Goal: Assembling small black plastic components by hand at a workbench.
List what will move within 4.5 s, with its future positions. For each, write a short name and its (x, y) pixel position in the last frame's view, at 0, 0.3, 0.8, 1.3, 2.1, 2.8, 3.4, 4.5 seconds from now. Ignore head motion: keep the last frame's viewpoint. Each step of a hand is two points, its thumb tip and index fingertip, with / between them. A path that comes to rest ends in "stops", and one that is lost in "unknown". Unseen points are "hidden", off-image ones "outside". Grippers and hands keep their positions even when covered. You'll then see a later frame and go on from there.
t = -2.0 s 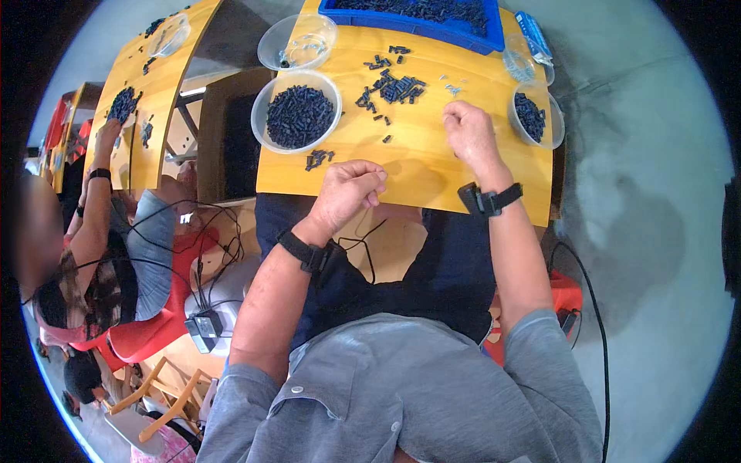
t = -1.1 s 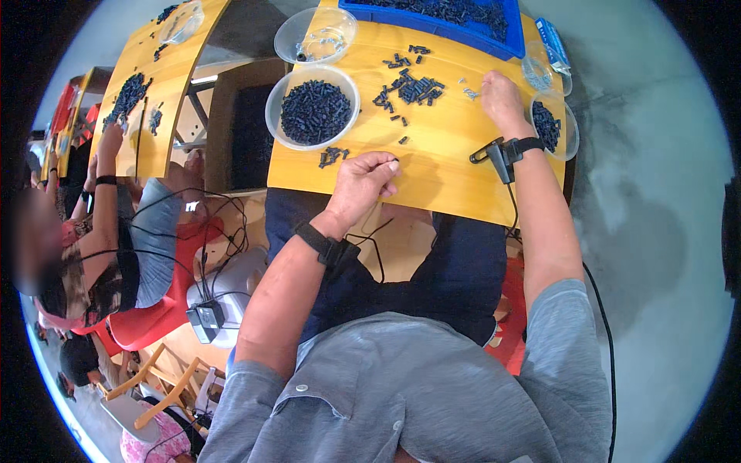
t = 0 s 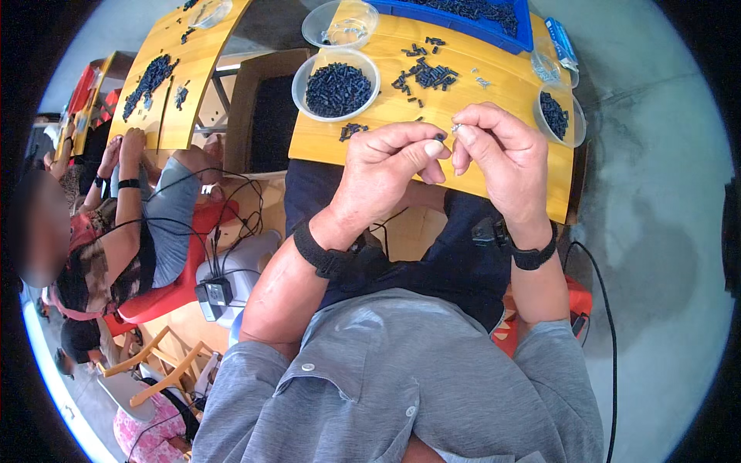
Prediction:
small black plastic housing: (440, 137) (437, 135) (434, 137) (433, 138) (432, 155) (432, 166) (428, 136) (432, 129)
tiny metal clip: (455, 128) (442, 133) (438, 136) hidden hidden hidden hidden hidden
small black plastic piece: (419, 119) (419, 119) (419, 119) (419, 119) (419, 119) (419, 119) hidden (438, 117)
left hand: (435, 149)/(444, 138) (431, 146)/(439, 136) (430, 147)/(436, 141) (429, 146)/(435, 142) (427, 163)/(435, 164) (428, 171)/(432, 172) (423, 146)/(430, 135) (429, 139)/(437, 126)
right hand: (465, 127)/(456, 121) (452, 134)/(445, 129) (448, 138)/(442, 133) (444, 137)/(440, 133) (445, 162)/(440, 157) (432, 115)/(429, 111) (446, 111)/(444, 112) (452, 118)/(443, 106)

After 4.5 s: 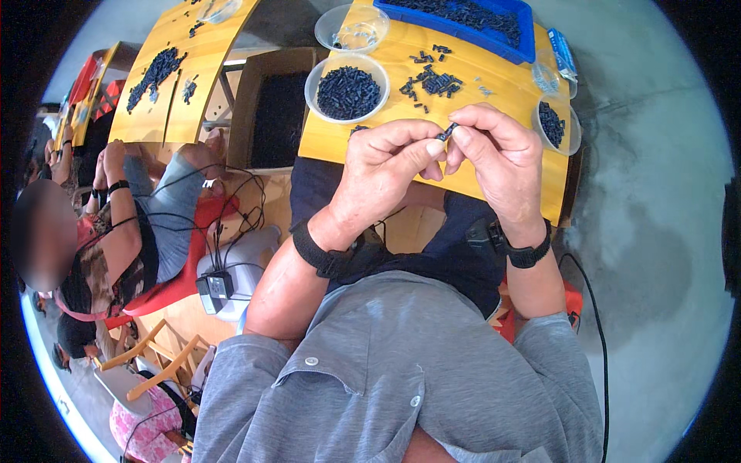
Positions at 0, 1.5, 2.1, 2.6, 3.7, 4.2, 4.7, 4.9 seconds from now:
small black plastic housing: (441, 138) (446, 136) (453, 128) (449, 131) hidden hidden hidden hidden
left hand: (439, 148)/(445, 135) (439, 140)/(449, 138) (448, 134)/(455, 133) (445, 142)/(453, 132) (442, 152)/(452, 153) (418, 160)/(418, 151) (407, 150)/(408, 149) (406, 150)/(408, 149)
right hand: (459, 129)/(452, 119) (455, 136)/(449, 127) (487, 109)/(462, 123) (467, 107)/(444, 163) (443, 139)/(426, 161) (554, 119)/(560, 129) (461, 100)/(466, 104) (447, 95)/(456, 100)

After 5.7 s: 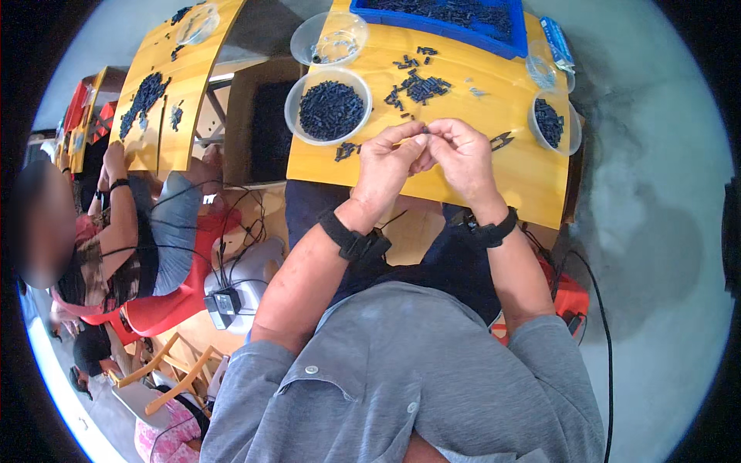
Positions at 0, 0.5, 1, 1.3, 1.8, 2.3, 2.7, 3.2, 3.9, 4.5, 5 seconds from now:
small black plastic housing: (425, 131) hidden hidden hidden hidden hidden hidden hidden (424, 152) (424, 165) (420, 160)
tiny metal clip: hidden hidden hidden hidden hidden hidden (434, 115) (434, 122) (436, 139) (426, 163) (423, 159)
left hand: (422, 137)/(425, 130) (399, 143)/(406, 145) (388, 153)/(394, 159) (391, 156)/(394, 160) (388, 156)/(392, 159) (387, 156)/(392, 159) (418, 161)/(421, 163) (413, 155)/(418, 157) (422, 159)/(427, 155) (421, 174)/(427, 166) (417, 169)/(423, 164)
right hand: (429, 136)/(424, 132) (454, 111)/(452, 108) (471, 81)/(465, 77) (468, 77)/(464, 75) (471, 63)/(467, 65) (478, 83)/(476, 81) (448, 126)/(451, 122) (437, 120)/(437, 115) (447, 141)/(439, 138) (439, 162)/(430, 163) (432, 160)/(427, 159)

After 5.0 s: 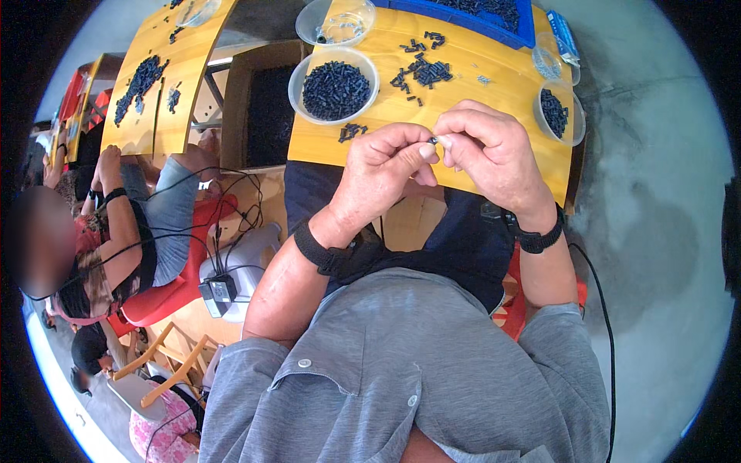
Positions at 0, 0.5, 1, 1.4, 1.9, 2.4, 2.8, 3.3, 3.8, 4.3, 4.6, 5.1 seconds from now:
small black plastic housing: (433, 140) (435, 140) (441, 138) (436, 142) (434, 151) (438, 139) (438, 147) (439, 161) (428, 163) (422, 138) (429, 139) (432, 144)
small black plastic piece: hidden hidden hidden hidden hidden hidden hidden hidden hidden (442, 101) (446, 117) (437, 136)
left hand: (430, 149)/(435, 145) (432, 148)/(440, 145) (436, 147)/(444, 140) (433, 150)/(442, 148) (429, 156)/(437, 156) (435, 145)/(443, 142) (434, 150)/(441, 153) (436, 165)/(439, 169) (426, 166)/(428, 168) (419, 144)/(425, 141) (425, 145)/(431, 140) (426, 152)/(435, 145)
right hand: (447, 140)/(442, 139) (450, 139)/(445, 134) (453, 142)/(451, 136) (451, 146)/(448, 140) (445, 154)/(442, 148) (451, 141)/(454, 140) (448, 147)/(447, 144) (449, 114)/(448, 114) (429, 90)/(440, 91) (448, 101)/(446, 102) (457, 118)/(449, 112) (450, 137)/(444, 130)

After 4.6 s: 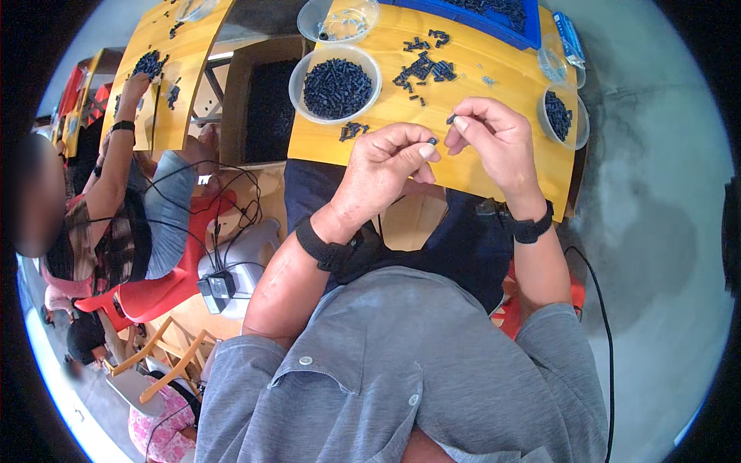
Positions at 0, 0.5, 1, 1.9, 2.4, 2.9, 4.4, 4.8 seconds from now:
small black plastic housing: (432, 141) (436, 147) (434, 145) (428, 139) (444, 133) (462, 127) (471, 130) (472, 143)
small black plastic piece: (450, 119) (440, 139) (437, 140) (431, 136) (447, 129) (466, 123) (475, 125) (475, 139)
left hand: (428, 148)/(434, 142) (430, 155)/(438, 148) (428, 153)/(436, 148) (428, 145)/(435, 143) (443, 141)/(452, 144) (456, 134)/(464, 136) (465, 140)/(473, 137) (468, 156)/(475, 159)
right hand: (461, 120)/(454, 115) (454, 141)/(448, 134) (450, 142)/(444, 137) (445, 135)/(440, 132) (456, 135)/(452, 130) (479, 121)/(468, 117) (490, 98)/(448, 140) (479, 110)/(479, 172)

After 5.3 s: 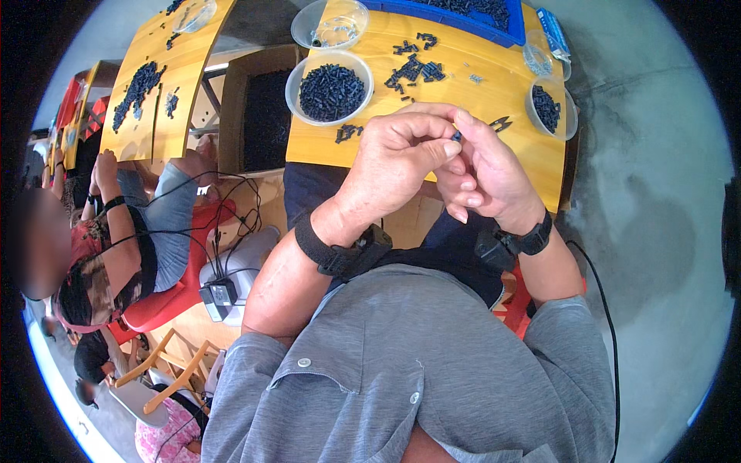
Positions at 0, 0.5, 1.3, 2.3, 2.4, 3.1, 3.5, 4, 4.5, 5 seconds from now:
small black plastic housing: (456, 138) (451, 143) (445, 149) hidden hidden hidden hidden hidden hidden hidden
small black plastic piece: (459, 134) (454, 139) (447, 145) hidden hidden hidden hidden hidden hidden hidden
small black plastic housing: hidden hidden hidden hidden hidden (445, 100) (441, 130) (416, 135) (413, 138) (409, 141)
left hand: (454, 144)/(458, 146) (440, 155)/(453, 153) (445, 156)/(452, 147) (397, 138)/(399, 138) (397, 138)/(399, 138) (396, 135)/(396, 129) (421, 141)/(421, 128) (411, 135)/(420, 137) (401, 147)/(406, 150) (405, 145)/(409, 144)
right hand: (462, 109)/(459, 158) (445, 131)/(429, 161) (451, 127)/(440, 155) (437, 85)/(436, 79) (435, 84)/(434, 79) (449, 104)/(444, 102) (449, 134)/(441, 129) (423, 139)/(418, 137) (456, 79)/(457, 79) (459, 80)/(461, 82)

